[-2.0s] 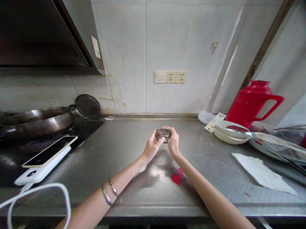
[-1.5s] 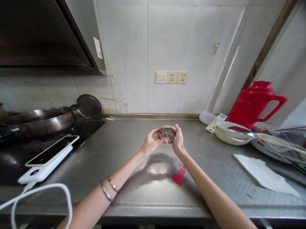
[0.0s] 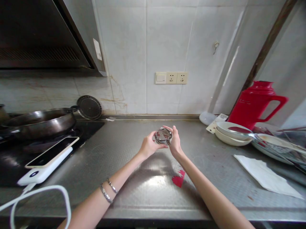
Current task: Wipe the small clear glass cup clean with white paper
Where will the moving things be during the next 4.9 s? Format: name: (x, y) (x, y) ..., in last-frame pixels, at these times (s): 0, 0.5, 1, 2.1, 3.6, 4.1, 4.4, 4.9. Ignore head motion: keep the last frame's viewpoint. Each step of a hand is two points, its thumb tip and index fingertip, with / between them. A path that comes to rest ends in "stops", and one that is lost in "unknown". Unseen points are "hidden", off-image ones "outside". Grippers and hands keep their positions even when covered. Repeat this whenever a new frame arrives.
small clear glass cup: (163, 136) (163, 137) (162, 138) (162, 139) (161, 138) (164, 139) (163, 140) (156, 134)
left hand: (167, 147)/(160, 133) (169, 150)/(160, 131) (168, 146)/(162, 134) (168, 148)/(158, 137) (166, 143)/(156, 132) (167, 147)/(161, 134) (168, 150)/(161, 134) (163, 139)/(153, 131)
right hand: (173, 126)/(163, 127) (174, 127)/(162, 129) (172, 128)/(163, 130) (172, 129)/(163, 132) (170, 128)/(160, 130) (172, 124)/(160, 131) (171, 125)/(160, 132) (167, 128)/(157, 128)

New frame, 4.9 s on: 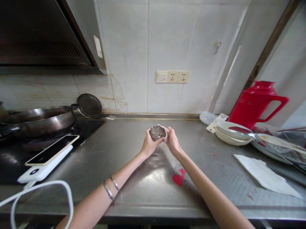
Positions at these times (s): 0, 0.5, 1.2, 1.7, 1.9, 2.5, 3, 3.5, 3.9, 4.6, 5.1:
small folded white paper: (165, 132) (165, 131) (168, 133) (166, 140) (164, 139) (161, 136) (160, 136) (160, 137) (160, 141) (165, 142) (159, 150)
right hand: (168, 127)/(158, 127) (166, 126)/(162, 130) (165, 129)/(166, 132) (164, 133)/(163, 135) (163, 134)/(161, 133) (163, 137)/(162, 135) (164, 129)/(160, 131) (164, 127)/(160, 133) (165, 129)/(163, 135) (165, 138)/(165, 139) (167, 138)/(163, 135)

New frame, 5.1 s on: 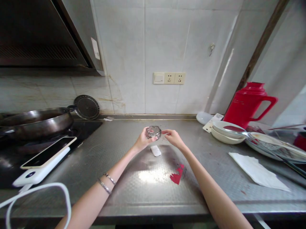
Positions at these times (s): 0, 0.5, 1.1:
small clear glass cup: (153, 133) (157, 136) (190, 139)
left hand: (157, 138)/(152, 129) (160, 143)/(156, 131) (194, 151)/(186, 133)
right hand: (165, 138)/(160, 135) (161, 144)/(159, 136) (196, 149)/(191, 138)

